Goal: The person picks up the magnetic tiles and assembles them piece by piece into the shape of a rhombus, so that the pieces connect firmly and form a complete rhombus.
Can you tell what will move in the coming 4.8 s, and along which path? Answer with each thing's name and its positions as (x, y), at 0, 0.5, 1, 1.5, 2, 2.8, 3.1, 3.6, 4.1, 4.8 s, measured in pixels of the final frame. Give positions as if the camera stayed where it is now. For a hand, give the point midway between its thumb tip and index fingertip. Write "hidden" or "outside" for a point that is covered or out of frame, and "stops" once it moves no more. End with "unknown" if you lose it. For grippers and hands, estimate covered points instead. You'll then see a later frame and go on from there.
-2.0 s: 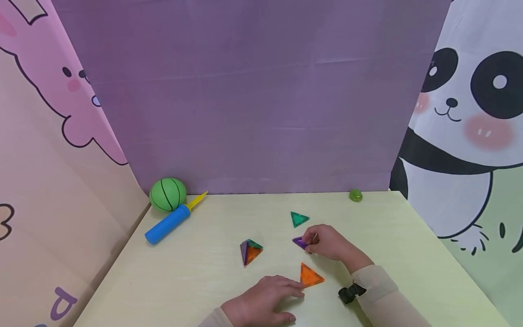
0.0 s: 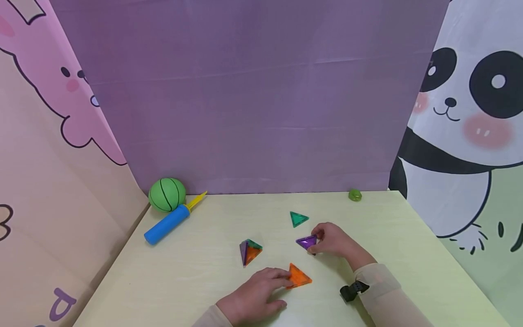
purple triangular magnetic tile: (307, 243) (308, 243) (307, 248) (305, 252) (306, 254) (303, 259) (301, 261) (299, 264) stops
right hand: (318, 240) (318, 238) (318, 245) (317, 248) (319, 253) (316, 257) (314, 260) (313, 263) stops

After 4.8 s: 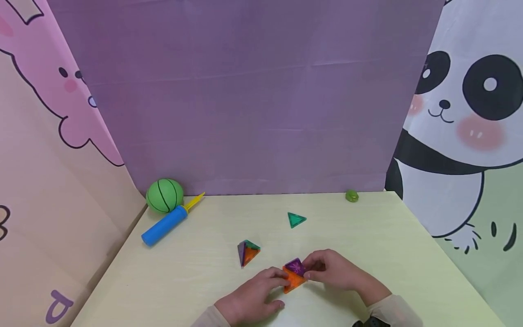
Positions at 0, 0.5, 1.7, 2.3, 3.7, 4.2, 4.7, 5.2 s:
green triangular magnetic tile: (295, 219) (295, 219) (294, 219) (295, 218) (296, 218) (298, 221) (299, 225) (305, 230)
right hand: (311, 267) (317, 247) (308, 213) (304, 215) (304, 218) (308, 216) (310, 220) (317, 227)

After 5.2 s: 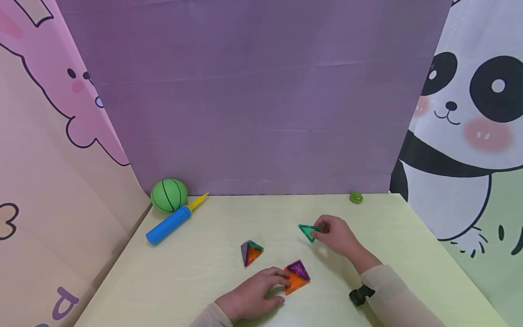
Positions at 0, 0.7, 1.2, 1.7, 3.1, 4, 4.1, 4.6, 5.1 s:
green triangular magnetic tile: (309, 232) (314, 239) (317, 243) (314, 248) (305, 278) (300, 285) stops
right hand: (321, 229) (328, 237) (330, 241) (327, 244) (317, 269) (316, 274) (316, 274) (314, 277) (314, 278)

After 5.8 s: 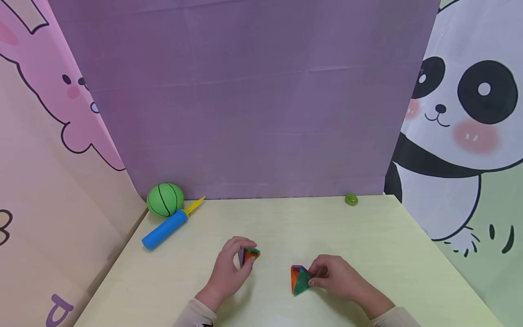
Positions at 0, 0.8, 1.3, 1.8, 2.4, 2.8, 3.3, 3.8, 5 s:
three-color magnetic tile pyramid: (248, 255) (248, 255) (248, 255) (250, 262) (257, 274) (262, 278) (270, 284) (274, 286) (277, 287)
left hand: (266, 249) (255, 247) (255, 249) (262, 257) (268, 267) (273, 271) (279, 277) (282, 279) (283, 281)

